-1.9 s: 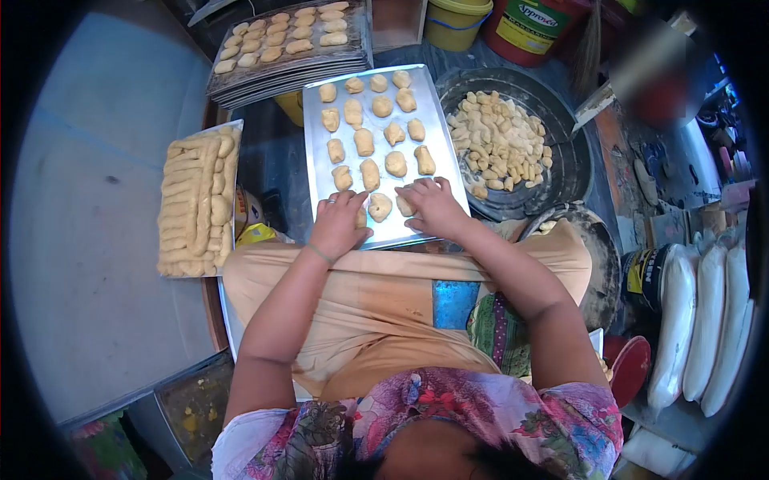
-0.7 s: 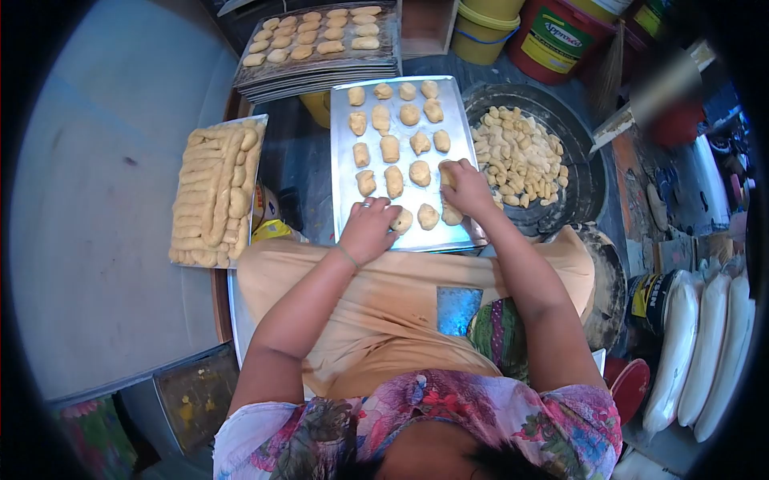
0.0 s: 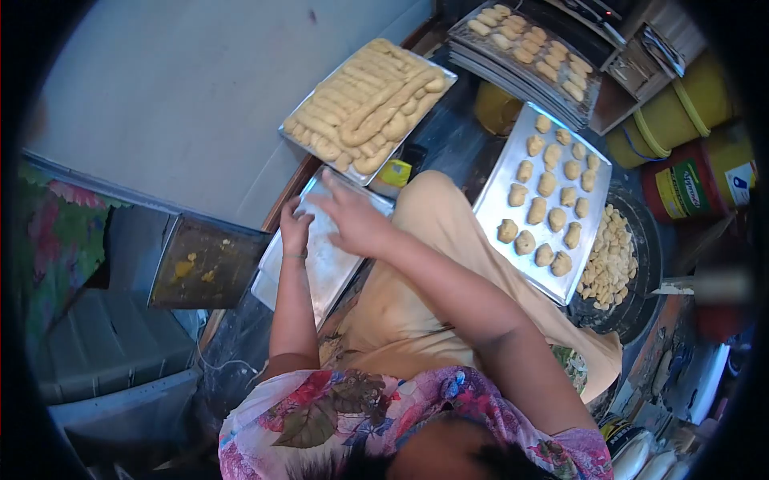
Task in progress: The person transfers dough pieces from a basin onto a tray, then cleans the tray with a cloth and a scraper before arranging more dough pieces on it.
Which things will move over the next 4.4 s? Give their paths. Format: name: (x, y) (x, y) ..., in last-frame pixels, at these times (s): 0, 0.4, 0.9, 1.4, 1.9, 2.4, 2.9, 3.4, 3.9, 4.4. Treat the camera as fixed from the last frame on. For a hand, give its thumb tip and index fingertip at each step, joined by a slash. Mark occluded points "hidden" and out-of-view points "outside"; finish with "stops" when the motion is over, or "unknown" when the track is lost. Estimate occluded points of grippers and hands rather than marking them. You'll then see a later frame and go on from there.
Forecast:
empty metal baking tray: (322, 246) (316, 237) (315, 238) (252, 275) (205, 215) (554, 108) (665, 326) (643, 284) (656, 313) (648, 283)
green striped cloth: (567, 366) (567, 366) (567, 366) (567, 366) (560, 394) (638, 391) (702, 385) (667, 372) (681, 332) (630, 310)
left hand: (311, 211)/(302, 198) (309, 297)/(309, 308) (300, 292)/(311, 300) (207, 298)/(209, 289) (104, 336)/(106, 307) (316, 123)/(332, 97) (624, 316)/(650, 339) (601, 231)/(614, 219) (572, 247)/(613, 255) (554, 230)/(595, 233)
right hand: (332, 221)/(313, 195) (338, 254)/(328, 233) (344, 258)/(335, 240) (458, 251)/(454, 226) (537, 406)/(553, 381) (635, 385)/(639, 366) (705, 361)/(701, 338) (654, 344)/(655, 328) (616, 298)/(653, 269) (544, 300)/(583, 257)

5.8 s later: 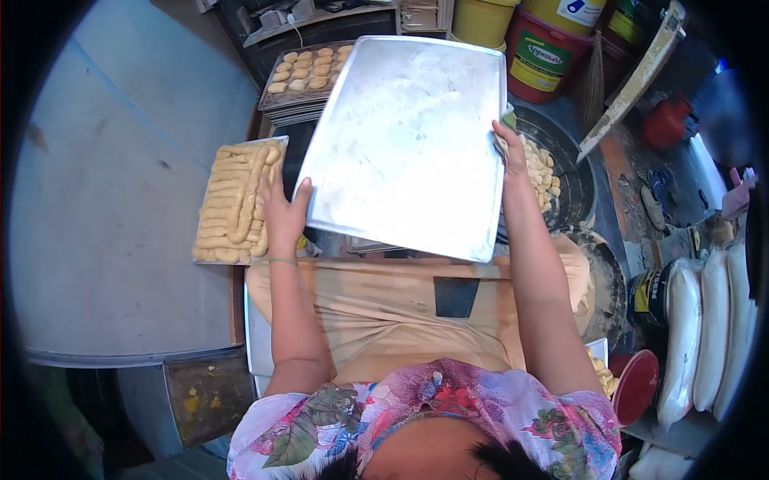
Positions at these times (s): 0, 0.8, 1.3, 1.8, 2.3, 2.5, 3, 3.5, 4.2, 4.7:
empty metal baking tray: (408, 146) (406, 172) (406, 173) (409, 175) (409, 175) (409, 174) (407, 172) stops
green striped cloth: (506, 130) (463, 141) (540, 183) (524, 303) stops
flat metal scraper: (455, 296) (455, 296) (455, 296) (455, 296) (448, 293) (453, 270) (427, 245) (395, 146) (390, 236) (368, 144)
left hand: (309, 179)/(277, 169) (349, 216)/(349, 226) (348, 215)/(344, 223) (350, 216)/(347, 224) (350, 217)/(347, 222) (350, 217)/(347, 221) (349, 215)/(338, 205) (350, 214)/(344, 205) (336, 198)/(347, 202) (348, 211)/(340, 199)
right hand: (491, 122)/(472, 120) (455, 149)/(469, 143) (541, 179)/(544, 168) (471, 314)/(458, 275) (450, 309)/(442, 285) (460, 272)/(456, 265) (439, 260)/(417, 237) (402, 152)/(391, 139) (400, 243)/(381, 218) (378, 146)/(367, 126)

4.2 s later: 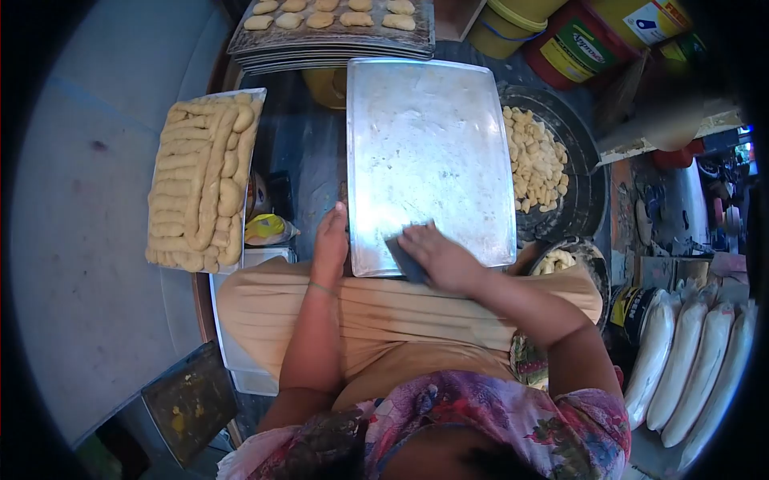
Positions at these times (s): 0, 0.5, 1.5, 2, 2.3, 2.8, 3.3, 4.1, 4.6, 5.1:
green striped cloth: (529, 358) (529, 358) (529, 358) (529, 358) (529, 358) (541, 334) (504, 253) (381, 228) (528, 238) (363, 117)
flat metal scraper: (410, 257) (391, 124) (446, 126) (322, 359) (332, 367) stops
left hand: (342, 204)/(353, 204) (355, 219)/(342, 196) (344, 213)/(334, 184) (286, 192)/(287, 168) (336, 207)/(332, 187) (346, 210)/(349, 200) (353, 214)/(357, 204) (351, 212)/(356, 201) (348, 201)/(355, 197) (348, 196)/(347, 205)
right hand: (423, 270)/(403, 236) (407, 131)/(394, 100) (466, 133)/(443, 114) (342, 384)/(311, 379) (454, 351)/(449, 337) (542, 340)/(548, 334) (535, 232)/(534, 225) (371, 245)/(356, 213) (538, 259)/(535, 228) (350, 124)/(337, 112)

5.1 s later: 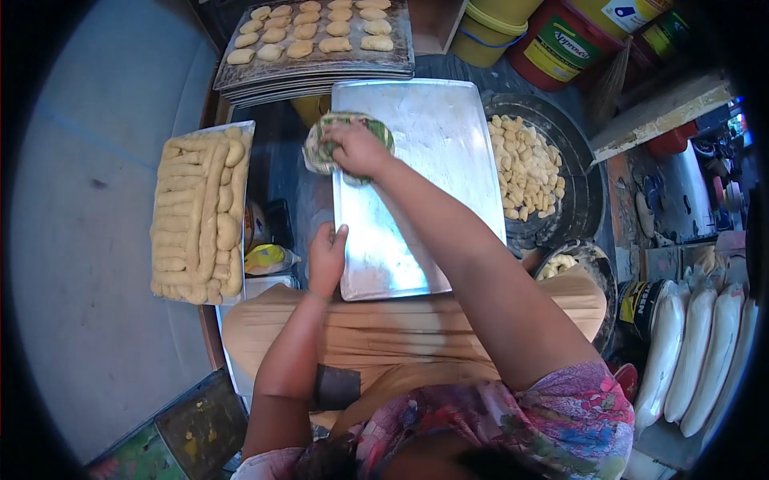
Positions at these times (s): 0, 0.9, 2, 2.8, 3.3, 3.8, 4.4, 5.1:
empty metal baking tray: (417, 186) (410, 191) (404, 172) stops
green striped cloth: (348, 144) (421, 115) hidden hidden hidden hidden hidden hidden
left hand: (340, 225)/(340, 232) (338, 230)/(339, 233) (399, 209)/(389, 182) (505, 115)/(497, 104) stops
right hand: (336, 152)/(323, 141) (412, 125)/(407, 113) (552, 255)/(550, 234) (470, 187)/(467, 194) (499, 139)/(513, 133) (493, 162)/(507, 155) (469, 182)/(483, 173) (493, 142)/(498, 140)

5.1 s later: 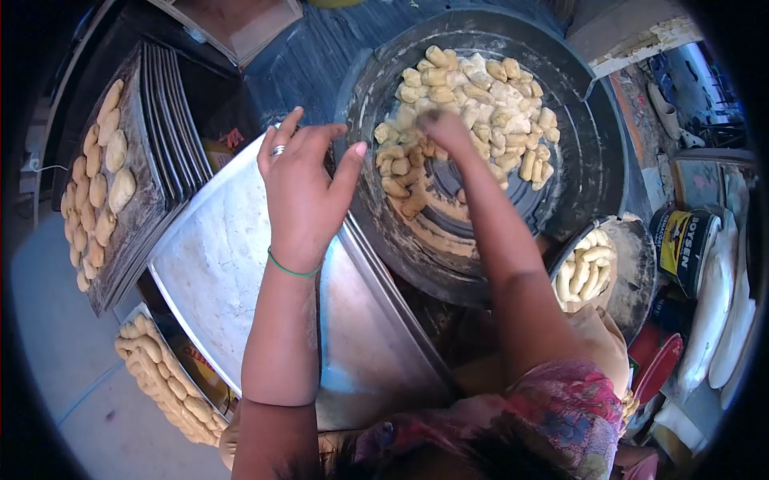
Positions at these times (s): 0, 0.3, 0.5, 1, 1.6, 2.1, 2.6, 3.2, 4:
pile of floured dough pieces: (466, 126) (468, 129) (467, 129) (470, 132) (466, 134) (468, 136) (469, 142) stops
right hand: (415, 126)/(425, 111) (434, 131)/(448, 97) (464, 160)/(464, 142) (437, 185)/(420, 164) (437, 155)/(424, 141) (432, 207)/(413, 177) (411, 202)/(418, 172) (403, 211)/(411, 178) (423, 185)/(420, 165)

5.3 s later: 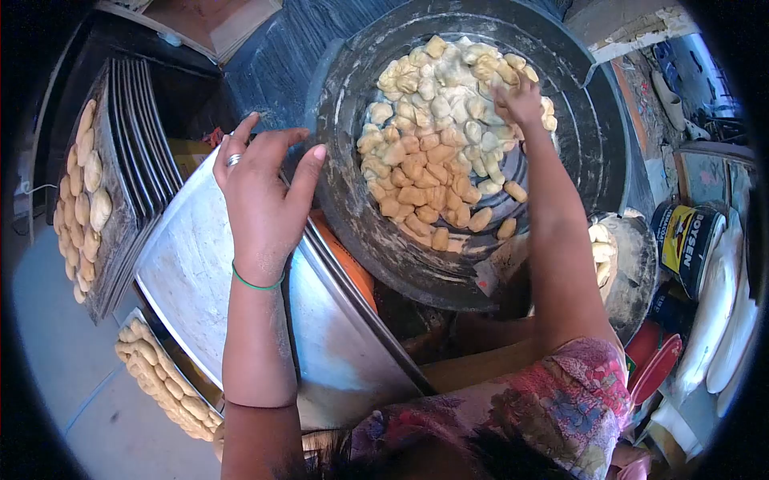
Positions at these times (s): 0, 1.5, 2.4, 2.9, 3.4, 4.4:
right hand: (493, 85)/(520, 78) (412, 182)/(407, 152) (454, 105)/(488, 87) (446, 117)/(468, 95) (446, 109)/(472, 103) (397, 127)/(421, 103)

